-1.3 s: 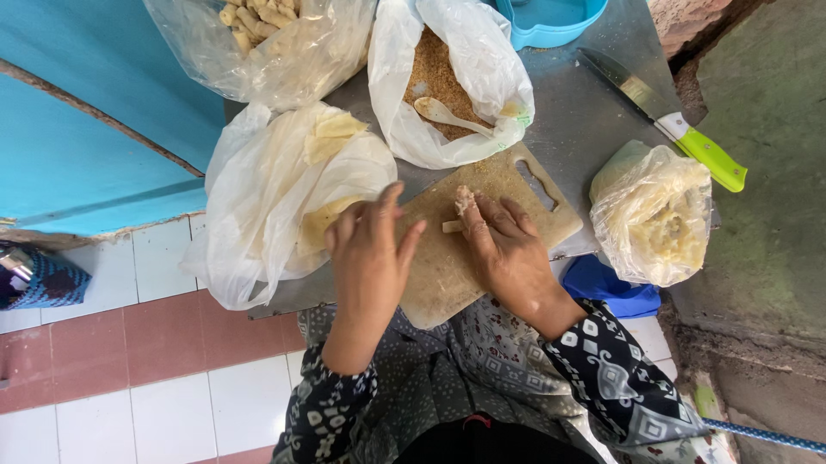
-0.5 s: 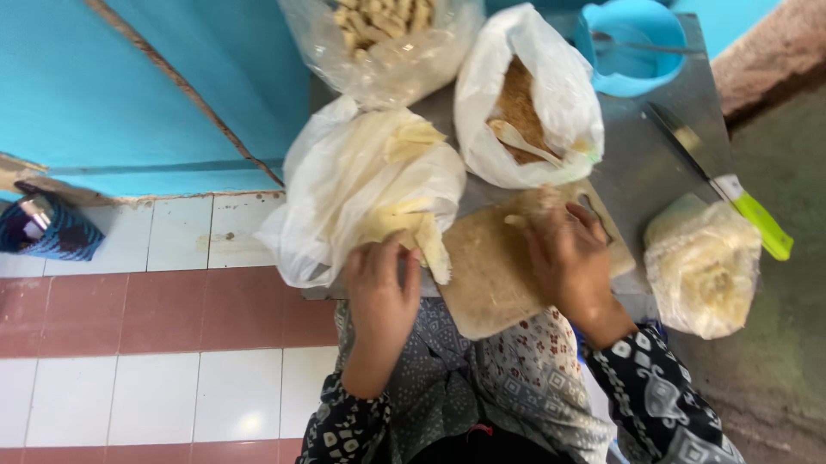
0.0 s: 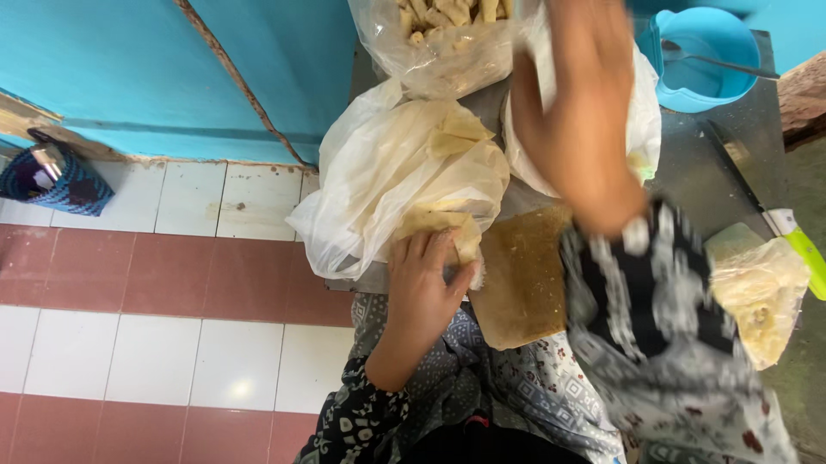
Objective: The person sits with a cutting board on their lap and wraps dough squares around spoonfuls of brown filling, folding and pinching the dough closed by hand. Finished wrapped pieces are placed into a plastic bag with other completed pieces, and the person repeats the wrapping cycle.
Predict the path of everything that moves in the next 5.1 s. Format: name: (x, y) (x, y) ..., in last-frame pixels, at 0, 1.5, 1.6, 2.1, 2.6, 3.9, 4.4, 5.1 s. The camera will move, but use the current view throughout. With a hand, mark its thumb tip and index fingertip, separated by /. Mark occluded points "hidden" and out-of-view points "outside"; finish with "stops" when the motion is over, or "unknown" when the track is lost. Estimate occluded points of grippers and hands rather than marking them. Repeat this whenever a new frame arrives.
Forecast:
pale dough wrapper: (470, 258) (559, 341) (566, 324) (535, 267) (527, 243) (535, 272) (563, 253) (540, 300)
left hand: (471, 266)/(454, 233) (542, 324)/(544, 315) (545, 325)/(545, 312) (518, 254)/(505, 251) (531, 277)/(534, 260) (512, 267)/(519, 254) (524, 246)/(527, 232) (518, 284)/(510, 274)
right hand: (531, 60)/(547, 9) (681, 350)/(690, 333) (757, 375)/(759, 340) (740, 338)/(720, 321) (753, 341)/(726, 323) (544, 282)/(626, 236) (600, 264)/(685, 209) (577, 319)/(551, 270)

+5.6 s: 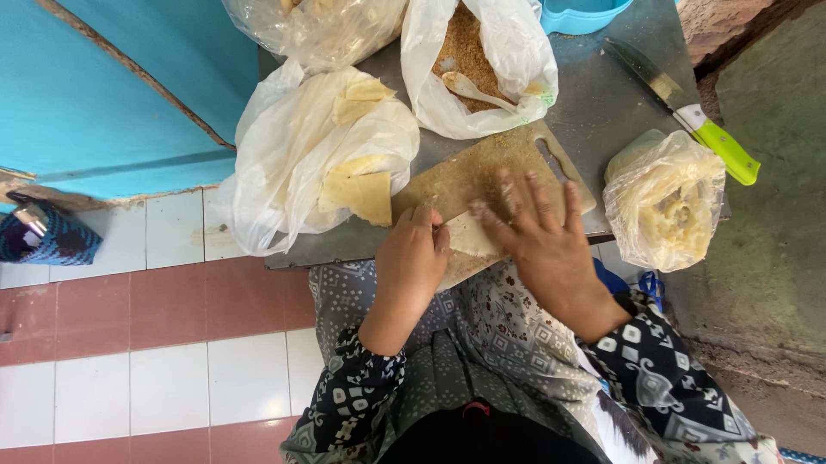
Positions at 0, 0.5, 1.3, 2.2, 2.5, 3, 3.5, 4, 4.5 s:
white plastic spoon: (474, 92) (474, 92) (474, 92) (462, 66) (485, 80) (513, 94) (513, 100) (508, 219) (485, 244)
pale dough wrapper: (470, 235) (529, 181) (467, 228) (472, 236) (471, 232) (473, 228) (474, 225) (470, 225) (478, 223)
left hand: (445, 227)/(434, 226) (517, 180)/(508, 184) (446, 233)/(437, 220) (444, 247)/(439, 245) (446, 241)/(439, 239) (445, 236)/(438, 233) (445, 230)/(441, 226) (445, 227)/(440, 221) (453, 226)/(449, 219)
right hand: (520, 232)/(478, 201) (616, 253)/(584, 206) (531, 258)/(494, 228) (487, 69)/(480, 60) (522, 82)/(517, 78) (543, 91)/(537, 86) (569, 100)/(563, 99) (563, 219)/(557, 214) (520, 311)/(505, 288)

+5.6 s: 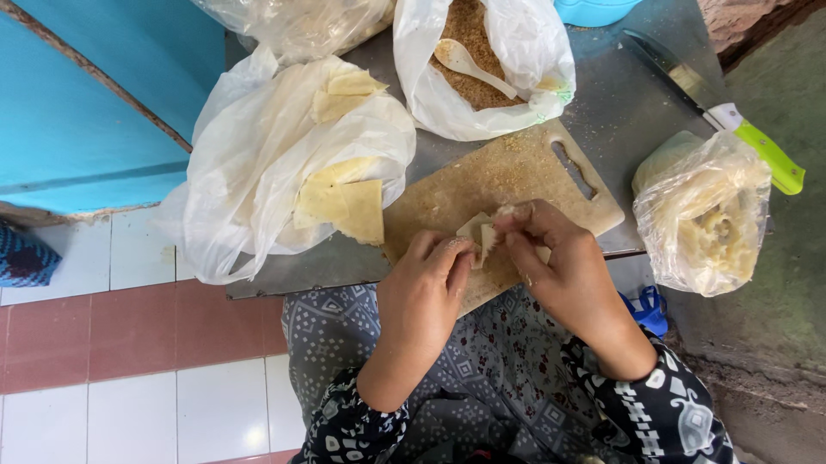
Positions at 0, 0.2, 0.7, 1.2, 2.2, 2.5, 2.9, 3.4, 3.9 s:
left hand: (466, 256)/(463, 243) (466, 256)/(457, 237) (471, 268)/(473, 251) (469, 263)/(466, 253) (459, 249)/(447, 244) (463, 264)/(461, 249) (452, 268)/(466, 240) (450, 266)/(471, 215) (456, 248)/(457, 190)
right hand: (507, 241)/(504, 222) (487, 246)/(495, 220) (513, 295)/(496, 266) (496, 260)/(505, 252) (487, 253)/(497, 244) (484, 267)/(488, 249) (480, 266)/(493, 227) (482, 266)/(500, 219) (487, 253)/(509, 201)

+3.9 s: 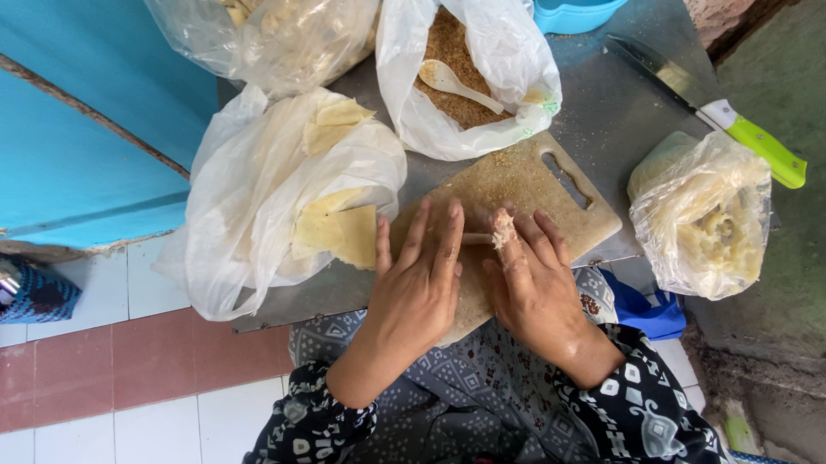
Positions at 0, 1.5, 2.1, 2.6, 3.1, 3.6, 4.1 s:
pale dough wrapper: hidden (341, 191) (391, 187) (423, 223) (451, 230) (453, 230) (466, 256)
pale dough sheet: hidden hidden hidden (411, 212) (395, 241) (342, 194) (330, 213)
left hand: (454, 263)/(449, 207) (326, 227)/(311, 207) (331, 214)/(314, 200) (418, 235)/(416, 206) (381, 243)/(391, 219) (339, 209)/(316, 177) (439, 262)/(427, 258)
right hand: (486, 265)/(502, 215) (356, 210)/(348, 179) (425, 177)/(425, 149) (445, 231)/(450, 182) (487, 206)/(488, 186) (516, 239)/(464, 242) (557, 316)/(542, 287)

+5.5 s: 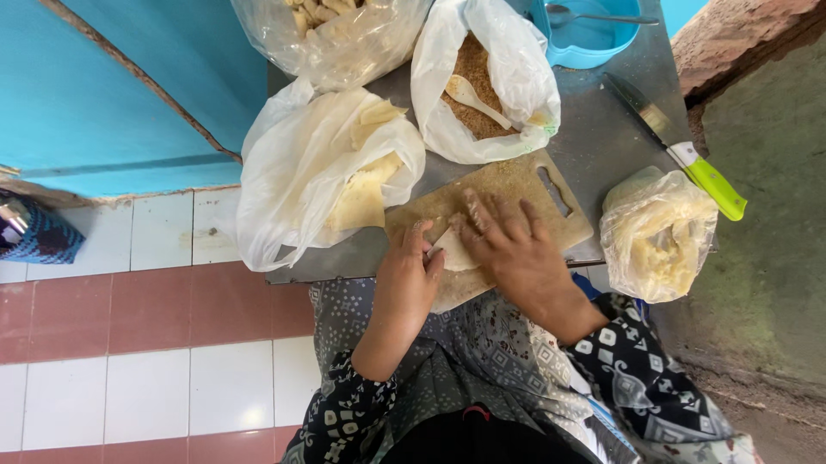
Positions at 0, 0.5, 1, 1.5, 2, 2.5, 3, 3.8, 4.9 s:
white plastic spoon: (475, 102) (473, 101) (469, 95) (513, 125) (488, 245) (473, 256) (477, 102) stops
left hand: (442, 253)/(428, 223) (439, 251)/(431, 226) (439, 255)/(431, 226) (436, 256)/(427, 223) (438, 249)/(426, 219) (445, 251)/(431, 218) (452, 257)/(440, 214) (457, 255)/(450, 229) (456, 279)/(451, 257)
right hand: (491, 254)/(460, 218) (498, 117)/(509, 61) (496, 95)/(513, 23) (566, 126)/(603, 82) (536, 254)/(572, 202) (509, 315)/(497, 296) (522, 168)/(536, 110) (469, 250)/(480, 184) (479, 261)/(485, 230)

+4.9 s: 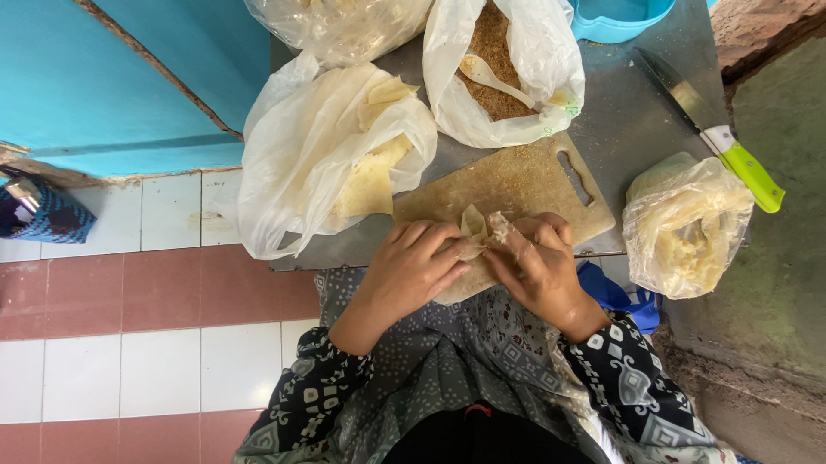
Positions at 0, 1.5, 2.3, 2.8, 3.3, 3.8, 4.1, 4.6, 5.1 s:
pale dough wrapper: (475, 233) (475, 223) (477, 223) (469, 209) (464, 197) hidden hidden hidden hidden
pale dough sheet: (368, 187) (368, 187) (368, 187) (368, 187) (368, 187) (368, 187) (355, 179) (370, 168) (371, 179)
pale dough wrapper: hidden hidden hidden hidden hidden hidden hidden (385, 169) (415, 160)
left hand: (466, 269)/(461, 246) (465, 244)/(466, 230) (469, 229)/(475, 182) (399, 206)/(359, 163) (365, 252)/(330, 235) (328, 198)/(313, 164) (337, 163)/(336, 148) (372, 184)/(379, 175) (364, 175)/(362, 163)
right hand: (491, 251)/(499, 219) (477, 236)/(498, 200) (479, 237)/(493, 191) (482, 224)/(485, 178) (474, 198)/(475, 147) outside (373, 178)/(348, 131) (376, 169)/(370, 104) (437, 151)/(455, 102)

